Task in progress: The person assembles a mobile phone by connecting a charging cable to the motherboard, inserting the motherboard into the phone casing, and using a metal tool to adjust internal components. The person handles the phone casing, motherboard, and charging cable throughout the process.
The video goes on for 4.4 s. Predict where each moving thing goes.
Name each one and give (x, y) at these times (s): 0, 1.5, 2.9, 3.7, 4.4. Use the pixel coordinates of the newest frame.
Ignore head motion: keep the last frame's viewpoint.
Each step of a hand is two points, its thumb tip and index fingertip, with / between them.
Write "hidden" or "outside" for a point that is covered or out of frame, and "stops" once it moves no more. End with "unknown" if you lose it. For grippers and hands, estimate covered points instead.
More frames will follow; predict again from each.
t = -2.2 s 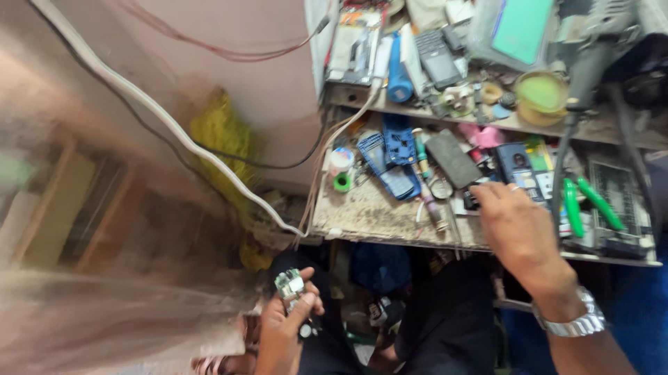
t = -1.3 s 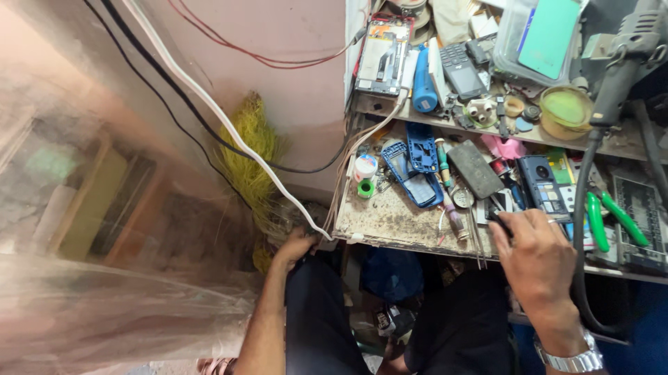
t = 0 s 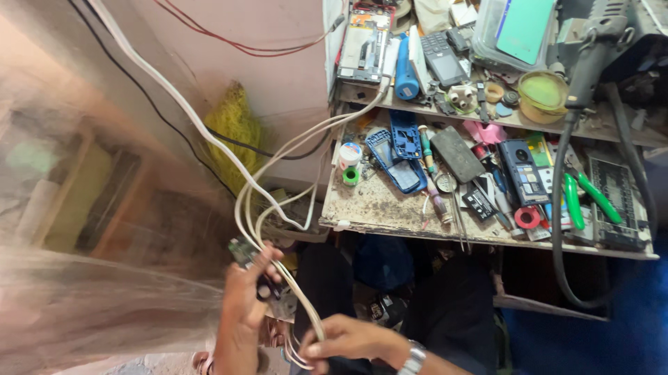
green phone motherboard with screen: (252, 265) (285, 305) (503, 366) (516, 367) (473, 337)
white charging cable: (269, 260) (412, 314) (456, 301) (454, 289) (431, 314)
left hand: (268, 252)/(269, 247) (305, 295)/(295, 285) outside/(523, 374) outside/(527, 365) (484, 353)/(484, 335)
right hand: (310, 352)/(303, 358) (512, 343)/(497, 327) (555, 374)/(532, 362) (531, 367)/(511, 360) (535, 371)/(526, 347)

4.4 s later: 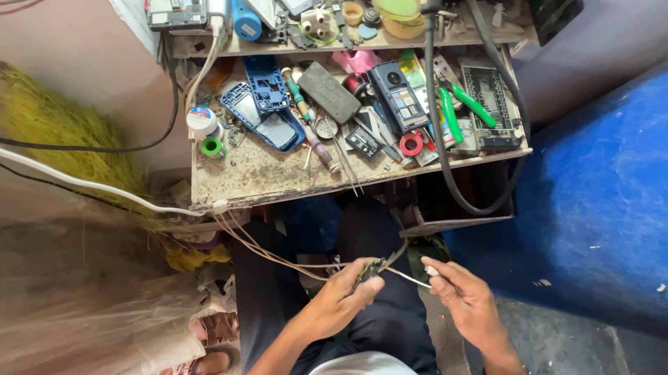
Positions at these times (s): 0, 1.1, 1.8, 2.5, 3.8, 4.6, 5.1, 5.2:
green phone motherboard with screen: (369, 272) (348, 286) (351, 291) (351, 296) (337, 304) (355, 284) (356, 289) (357, 290)
white charging cable: (308, 268) (280, 262) (281, 262) (282, 266) (309, 259) (316, 248) (315, 244) (315, 242)
black phone battery: (363, 143) (363, 143) (363, 143) (363, 143) (397, 261) (366, 295) stops
left hand: (379, 284)/(382, 266) (352, 308)/(351, 264) (352, 308)/(353, 268) (355, 316)/(353, 273) (323, 287)/(352, 274) (347, 296)/(367, 270) (348, 305)/(370, 273) (351, 306)/(372, 275)
right hand: (431, 283)/(422, 264) (383, 296)/(382, 280) (379, 299)/(377, 284) (377, 300)/(376, 285) (404, 267)/(396, 253) (360, 314)/(372, 287) stops

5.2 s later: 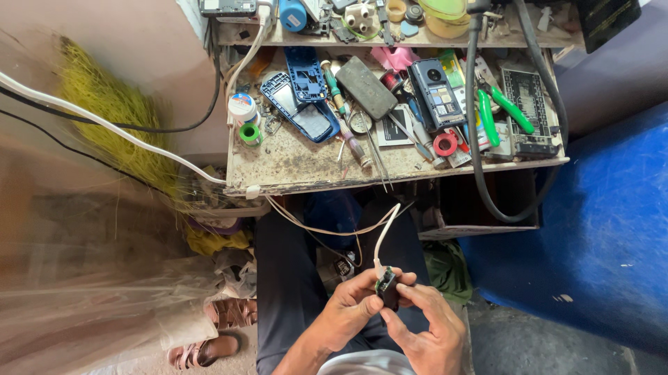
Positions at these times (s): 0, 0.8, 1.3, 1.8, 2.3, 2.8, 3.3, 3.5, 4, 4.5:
green phone motherboard with screen: (382, 284) (382, 295) (392, 294) (415, 285) (445, 279) (460, 296) (439, 319) (439, 321) (436, 301) (425, 301)
white charging cable: (344, 233) (355, 232) (359, 235) (359, 228) (366, 237) (369, 248) (369, 253) (373, 256) (364, 245) (360, 246)
white keypad membrane sheet: hidden hidden hidden hidden (434, 292) (463, 311) (433, 342) (433, 342) (429, 324) (417, 325)
left hand: (377, 299)/(398, 271) (386, 303)/(394, 278) (400, 312)/(402, 283) (423, 318)/(417, 276) (396, 282)/(396, 271) (411, 322)/(405, 293) (420, 329)/(420, 320) (421, 334)/(418, 319) outside/(421, 336) (417, 338)/(406, 307)
right hand: (385, 311)/(401, 286) (384, 321)/(397, 280) (388, 322)/(410, 284) (439, 283)/(438, 262) (465, 267)/(453, 250) (466, 280)/(448, 269) (444, 331)/(449, 285) (442, 340)/(454, 285) (441, 319)/(450, 275) (433, 316)/(445, 274)

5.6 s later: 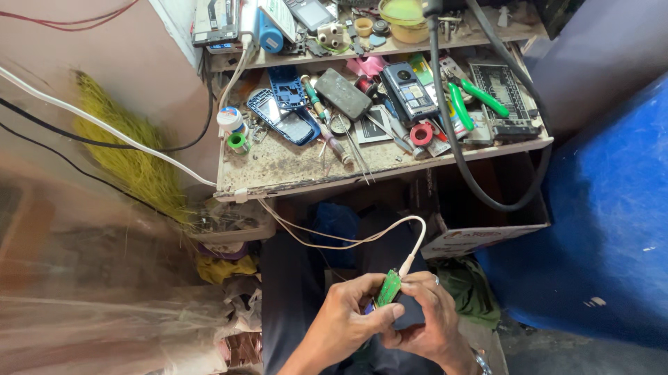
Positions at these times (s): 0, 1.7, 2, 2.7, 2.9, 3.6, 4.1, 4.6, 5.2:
green phone motherboard with screen: (386, 294) hidden hidden (379, 280) (365, 272) (316, 258) (355, 274) (345, 271) (346, 277)
white charging cable: (355, 243) hidden (387, 241) (329, 236) stops

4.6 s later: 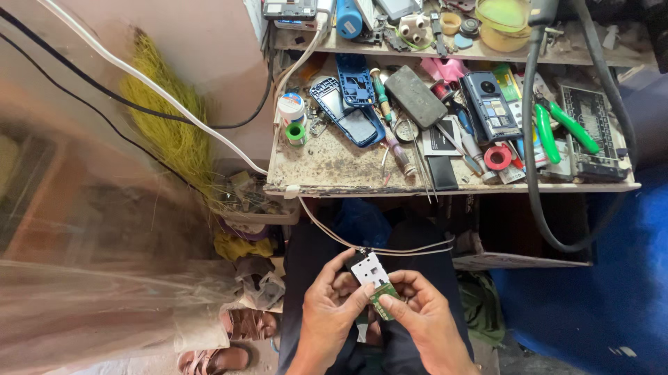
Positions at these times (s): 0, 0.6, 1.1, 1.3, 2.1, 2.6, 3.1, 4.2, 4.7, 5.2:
green phone motherboard with screen: (378, 286) (380, 294) (378, 295) (381, 293) (392, 304) (387, 295) (377, 291) (396, 251) (394, 245) (408, 217)
white keypad membrane sheet: (369, 272) (375, 281) (373, 278) (376, 275) (390, 289) (384, 289) (413, 312) (401, 275) (398, 271) (409, 249)
left hand: (370, 289)/(355, 250) (374, 298)/(365, 261) (370, 296)/(363, 259) (372, 292)/(359, 247) (388, 309)/(390, 270) (386, 306)/(383, 265) (376, 300)/(367, 255) (388, 266)/(395, 248) (389, 271)/(392, 248) (395, 243)/(405, 224)
right hand: (385, 297)/(385, 277) (389, 271)/(387, 260) (487, 276)/(504, 262) (471, 284)/(486, 264) (403, 284)/(406, 272) (391, 301)/(397, 295) (432, 305)/(438, 303) (418, 281)/(417, 268) (412, 280)/(413, 266) (425, 257)/(428, 242)

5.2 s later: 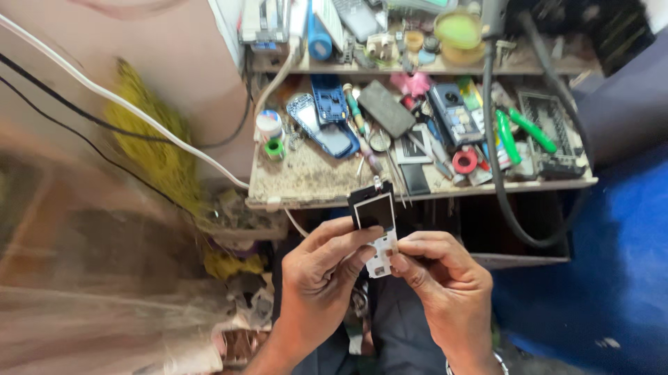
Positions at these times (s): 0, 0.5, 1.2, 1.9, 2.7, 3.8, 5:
green phone motherboard with screen: (376, 225) (393, 192) (388, 191) (392, 179) (387, 179) stops
white keypad membrane sheet: (381, 255) (396, 231) (394, 232) (396, 227) (390, 227) stops
left hand: (367, 251)/(373, 232) (383, 226)/(390, 194) (381, 231)/(387, 197) (373, 221)/(389, 189) (373, 225)/(386, 187) (375, 225)/(388, 188) (368, 222)/(385, 188)
right hand: (398, 263)/(400, 249) (415, 239)/(421, 221) (417, 239)/(419, 215) (419, 230)/(421, 204) (421, 228)/(422, 200) (419, 226)/(419, 199) (412, 227)/(413, 199)

